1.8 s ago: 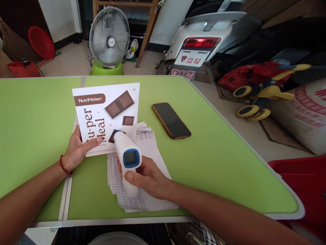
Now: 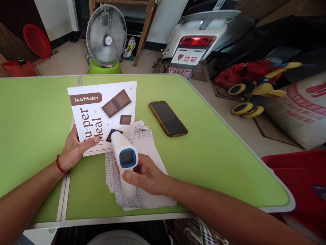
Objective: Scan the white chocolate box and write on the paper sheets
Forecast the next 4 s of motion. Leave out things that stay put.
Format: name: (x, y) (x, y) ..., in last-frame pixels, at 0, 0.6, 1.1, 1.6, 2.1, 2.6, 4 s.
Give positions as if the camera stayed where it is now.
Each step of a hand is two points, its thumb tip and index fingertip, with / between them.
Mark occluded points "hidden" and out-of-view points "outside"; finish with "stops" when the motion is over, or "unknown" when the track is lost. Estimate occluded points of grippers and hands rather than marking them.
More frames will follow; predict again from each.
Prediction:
white NutriMotion chocolate box: (103, 117) (102, 117) (82, 104) (78, 103) stops
white and blue handheld scanner: (125, 158) (125, 158) (137, 132) (144, 135) stops
black pen: (135, 164) (135, 164) (135, 164) (135, 164) (125, 156) (148, 158) (146, 162)
left hand: (102, 137)/(94, 123) (98, 137)/(90, 123) (84, 125)/(69, 111) unknown
right hand: (122, 176)/(121, 171) (123, 177)/(124, 171) (132, 140)/(140, 137) (128, 148)/(129, 142) (127, 152)/(118, 145) (126, 148)/(119, 148) (123, 154)/(118, 153)

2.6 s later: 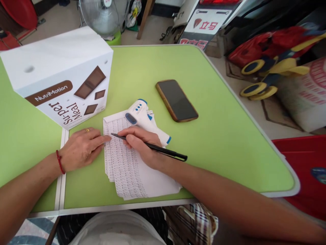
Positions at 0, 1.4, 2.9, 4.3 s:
black pen: (150, 146) (147, 150) (151, 154) (157, 155)
right hand: (126, 136)/(118, 136) (122, 142)/(117, 141) (126, 149)/(119, 150) (129, 144)/(124, 146)

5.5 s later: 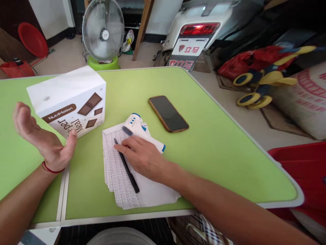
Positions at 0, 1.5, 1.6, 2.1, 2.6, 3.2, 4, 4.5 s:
white NutriMotion chocolate box: (70, 102) (89, 113) (88, 113) (91, 114) stops
white and blue handheld scanner: (142, 132) (126, 146) (126, 147) (119, 155) stops
black pen: (127, 167) (134, 189) stops
left hand: (79, 132)/(30, 110) (87, 130)/(75, 119) (87, 130)/(76, 120) (88, 131)/(80, 121) (94, 135)/(83, 121) stops
right hand: (128, 150)/(115, 148) (127, 163)/(123, 158) (127, 166)/(124, 160) (117, 174)/(116, 164) (115, 175)/(116, 167) stops

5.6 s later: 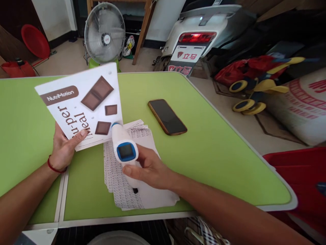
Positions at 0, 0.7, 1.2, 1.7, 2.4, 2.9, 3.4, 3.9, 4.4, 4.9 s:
white NutriMotion chocolate box: (83, 107) (78, 100) stops
white and blue handheld scanner: (125, 150) (139, 132) (144, 134) stops
black pen: (135, 190) (135, 190) (126, 165) (126, 149) (140, 154) (141, 155) (142, 152) (143, 152) stops
left hand: (88, 130)/(75, 116) (86, 125)/(67, 108) (104, 153)/(101, 130) (108, 175)/(115, 150) stops
right hand: (122, 168)/(122, 159) (136, 139)/(145, 134) (119, 160)/(118, 148) (128, 146)/(120, 136) (123, 149)/(117, 146) (122, 150)/(117, 149) (124, 148)/(118, 146) (124, 149)/(119, 148) (125, 148)/(120, 148) (126, 147)/(121, 147)

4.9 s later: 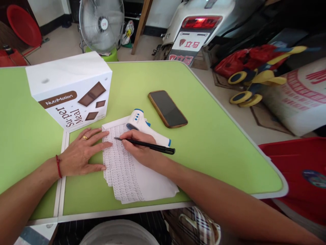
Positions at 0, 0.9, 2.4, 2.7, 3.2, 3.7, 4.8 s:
black pen: (145, 144) (153, 146) (143, 147) (144, 147) (145, 146) stops
left hand: (108, 170)/(112, 145) (108, 169)/(112, 146) (106, 162)/(108, 147) stops
right hand: (125, 141)/(120, 141) (126, 143)/(126, 140) (119, 146)/(119, 149) (120, 145)/(121, 148) (121, 145)/(121, 148) (122, 146)/(122, 148) (123, 145)/(123, 147)

